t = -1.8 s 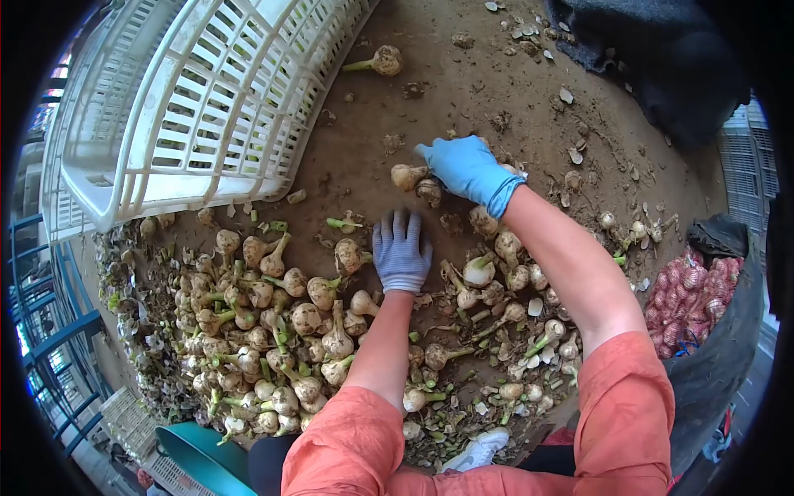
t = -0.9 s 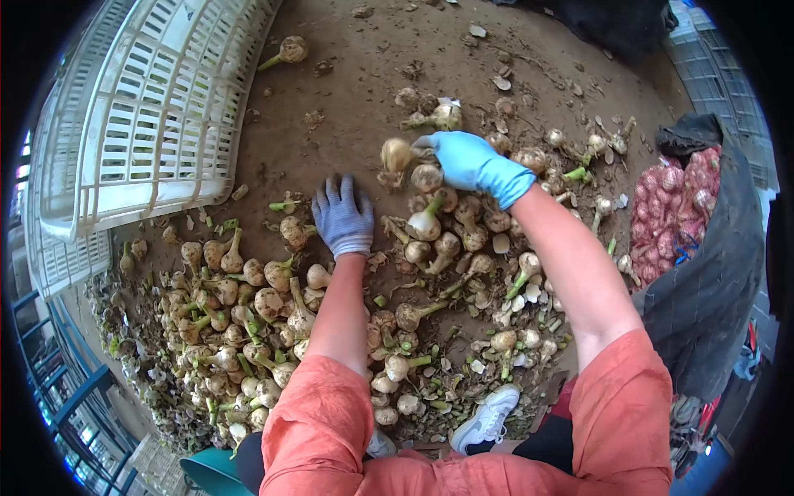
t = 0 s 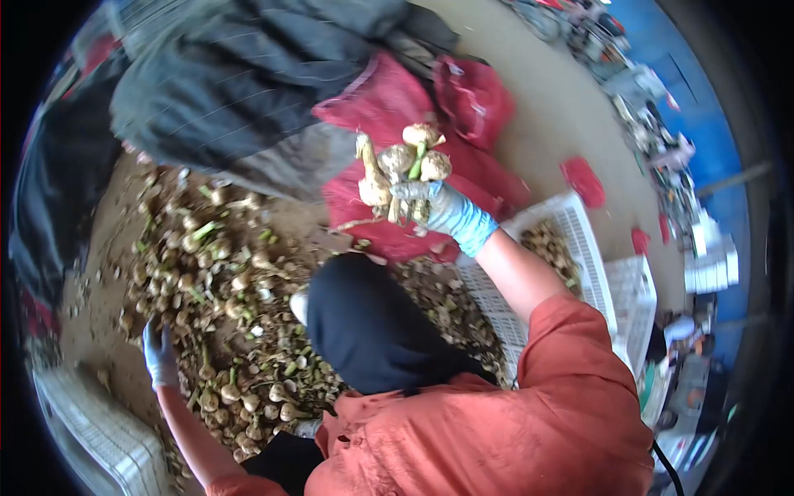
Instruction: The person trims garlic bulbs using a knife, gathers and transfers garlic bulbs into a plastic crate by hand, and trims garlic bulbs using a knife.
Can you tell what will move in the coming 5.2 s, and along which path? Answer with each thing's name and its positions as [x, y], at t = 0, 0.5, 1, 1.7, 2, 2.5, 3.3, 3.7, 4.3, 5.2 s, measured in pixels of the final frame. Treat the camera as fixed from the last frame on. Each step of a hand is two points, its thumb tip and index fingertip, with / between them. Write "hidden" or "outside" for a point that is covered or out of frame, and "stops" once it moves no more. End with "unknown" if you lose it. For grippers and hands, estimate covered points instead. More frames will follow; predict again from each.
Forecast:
bunch of garlic bulbs: [402, 167] [615, 248] hidden hidden hidden hidden hidden hidden hidden hidden
bunch of garlic bulbs: hidden hidden hidden hidden hidden hidden hidden hidden [127, 187] [141, 211]
garlic bulb with stalk: [104, 377] [104, 377] [104, 377] [104, 377] [104, 377] [104, 377] [107, 366] [135, 297] [154, 255] [154, 255]
garlic bulb with green stalk: [124, 322] [124, 322] [124, 322] [124, 322] [124, 322] hidden hidden [141, 312] [147, 323] [147, 323]
left hand: [163, 328]/[156, 318] [185, 355]/[182, 352] [189, 367]/[188, 363] [175, 386]/[171, 389] [163, 382]/[155, 384] [153, 375]/[146, 378] stops
right hand: [408, 189]/[395, 190] [599, 249]/[604, 244] [582, 253]/[588, 251] [209, 255]/[193, 238] [162, 334]/[143, 326] [145, 353]/[136, 346] [109, 365]/[102, 359] [132, 308]/[133, 297] [127, 198]/[129, 189] [147, 219]/[145, 204]

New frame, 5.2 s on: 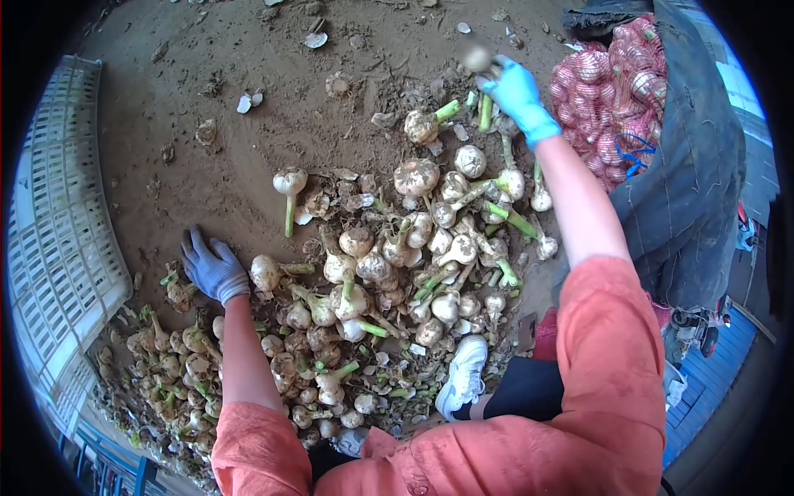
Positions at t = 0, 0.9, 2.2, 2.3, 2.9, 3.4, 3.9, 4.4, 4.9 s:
bunch of garlic bulbs: [478, 60] [450, 219] [523, 309] [526, 316] [451, 286] [546, 367] [623, 446] hidden hidden
cleaver knife: hidden hidden hidden hidden hidden hidden hidden [563, 434] [532, 350]
garlic bulb with stalk: hidden hidden [385, 322] [389, 344] [332, 379] [407, 441] [467, 468] [450, 471] [377, 482]
left hand: [213, 240]/[194, 227] [223, 221]/[203, 204] [365, 320]/[374, 301] [361, 341]/[373, 319] [304, 380]/[325, 367] [400, 455]/[401, 426] [470, 476]/[467, 462] [463, 474]/[448, 462] [392, 485]/[368, 472]
right hand: [474, 82]/[490, 63] [452, 242]/[465, 210] [511, 336]/[507, 292] [515, 342]/[506, 293] [443, 309]/[432, 278] [558, 367]/[555, 346] [621, 445]/[626, 440] [590, 460]/[596, 459] [515, 365]/[520, 350]

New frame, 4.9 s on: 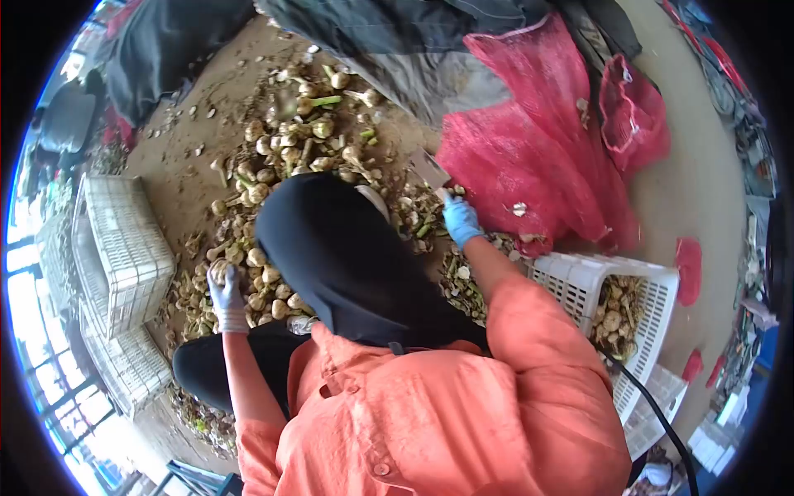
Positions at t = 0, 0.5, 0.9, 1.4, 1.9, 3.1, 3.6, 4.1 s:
cleaver knife: [433, 174] [498, 172] [461, 267] [461, 267] [451, 264] [258, 297] [309, 225] [294, 263]
garlic bulb with stalk: [222, 270] [230, 256] [229, 265] [230, 272] [219, 278] [240, 289] [250, 288] hidden
garlic bulb with stalk: [528, 237] [528, 237] [528, 237] [515, 236] hidden hidden hidden [250, 286]
left hand: [226, 269]/[219, 263] [241, 253]/[232, 246] [240, 260]/[234, 257] [236, 264]/[232, 268] [227, 268]/[222, 267] [271, 306]/[257, 280] [264, 294]/[256, 280] [255, 282]/[263, 265]
right hand: [448, 205]/[441, 188] [492, 221]/[505, 216] [493, 255]/[499, 249] [514, 239]/[513, 226] [457, 251]/[461, 227] [282, 310]/[246, 298] [308, 241]/[311, 233] [259, 290]/[258, 259]

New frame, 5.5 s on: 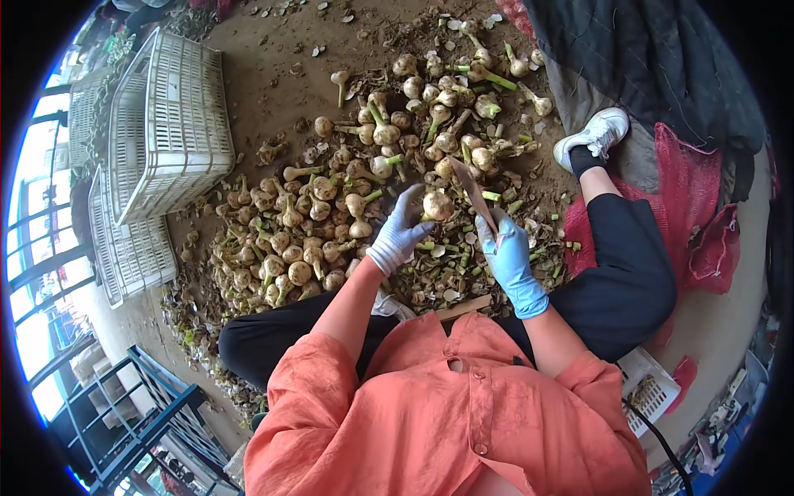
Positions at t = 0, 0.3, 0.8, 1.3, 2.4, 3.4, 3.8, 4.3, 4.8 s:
cleaver knife: [473, 192] [426, 257] [480, 205] [463, 240] [461, 198] [430, 265] [418, 277] [473, 212] [466, 201]
garlic bulb with stalk: [437, 206] [424, 237] [421, 243] [406, 255] hidden hidden hidden hidden hidden
garlic bulb with green stalk: hidden hidden hidden hidden [409, 210] [414, 236] [410, 247] hidden hidden
left hand: [433, 224]/[425, 190] [443, 267]/[439, 245] [448, 267]/[429, 229] [422, 247]/[410, 230] [418, 197]/[414, 192] [433, 270]/[430, 245] [427, 281]/[426, 262] [326, 248]/[299, 217] [393, 139]/[389, 114]
right hand: [479, 220]/[483, 222] [462, 275]/[459, 251] [491, 231]/[497, 228] [466, 254]/[470, 246] [469, 223]/[475, 220] [462, 283]/[460, 255] [457, 290]/[450, 263] [484, 238]/[494, 237] [471, 222]/[480, 221]

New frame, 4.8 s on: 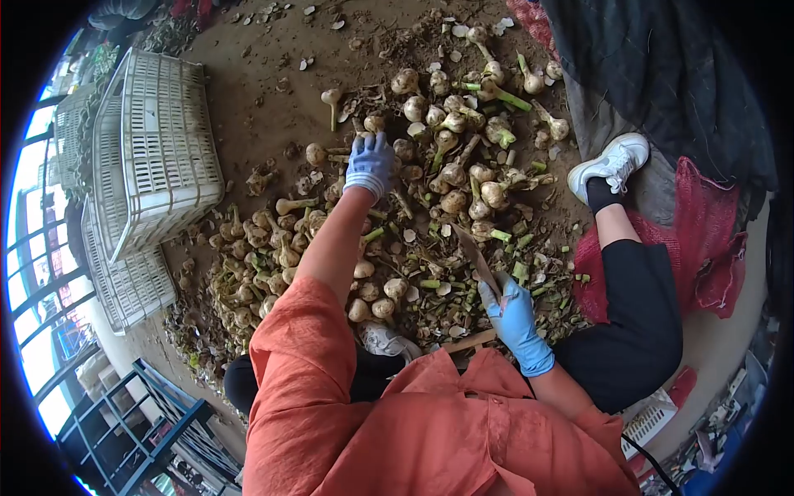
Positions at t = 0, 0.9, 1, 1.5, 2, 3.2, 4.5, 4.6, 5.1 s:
cleaver knife: [476, 258] [508, 255] [515, 267] [482, 281] [480, 268] [512, 270] [476, 249] [483, 249] [457, 315]
large garlic bulb with green stalk: [377, 154] [436, 326] [429, 318] [413, 372] hidden hidden hidden hidden hidden
garlic bulb with stalk: hidden hidden hidden hidden [387, 196] [425, 305] hidden hidden hidden
garlic bulb with stalk: hidden hidden hidden hidden [366, 167] [366, 167] [375, 166] [398, 184] [449, 298]
left hand: [394, 173]/[389, 144] [449, 357]/[422, 290] [452, 352]/[419, 283] [395, 369]/[411, 329] [399, 205]/[374, 195] [446, 321]/[427, 286] [386, 182]/[366, 161] [412, 198]/[393, 172] [470, 337]/[453, 292]
right hand: [482, 285]/[491, 279] [519, 289]/[525, 280] [516, 298]/[521, 290] [498, 306]/[504, 298] [487, 292]/[495, 287] [512, 299]/[516, 294] [481, 280]/[487, 275] [485, 277]/[490, 274] [494, 323]/[499, 305]

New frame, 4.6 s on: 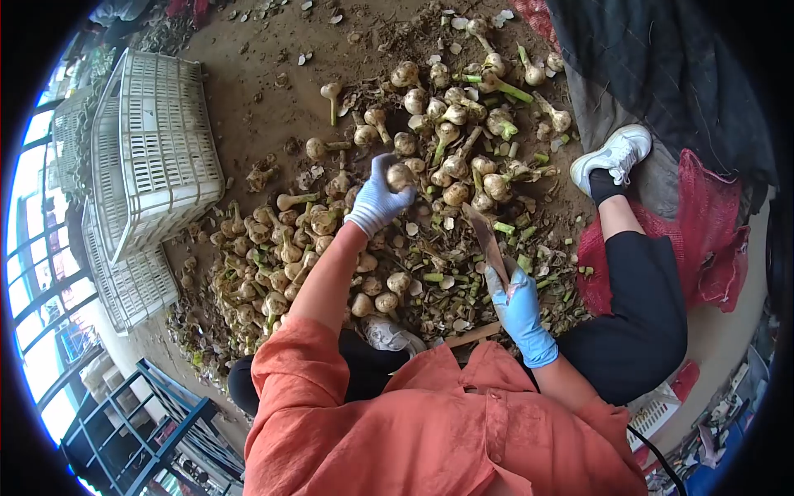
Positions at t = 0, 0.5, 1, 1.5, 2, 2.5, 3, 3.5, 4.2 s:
cleaver knife: [486, 242] [461, 309] [510, 281] [501, 257] [489, 244] [471, 293] [521, 252] [492, 279] [468, 247]
garlic bulb with stalk: [399, 177] [453, 292] [430, 306] hidden hidden hidden hidden hidden hidden
garlic bulb with stalk: hidden hidden hidden hidden [405, 147] [468, 259] [445, 280] [381, 301] hidden
left hand: [413, 191]/[394, 165] [475, 331]/[457, 286] [444, 310]/[439, 276] [346, 287]/[317, 262] [419, 149]/[391, 147] [483, 297]/[468, 244] [472, 309]/[446, 258] [400, 305]/[391, 280] [341, 161]/[327, 149]
right hand: [489, 270]/[493, 267] [499, 316]/[504, 299] [515, 305]/[518, 297] [511, 289]/[518, 277] [496, 273]/[503, 271] [502, 314]/[509, 289] [526, 284]/[531, 277] [501, 293]/[509, 290] [472, 272]/[479, 270]

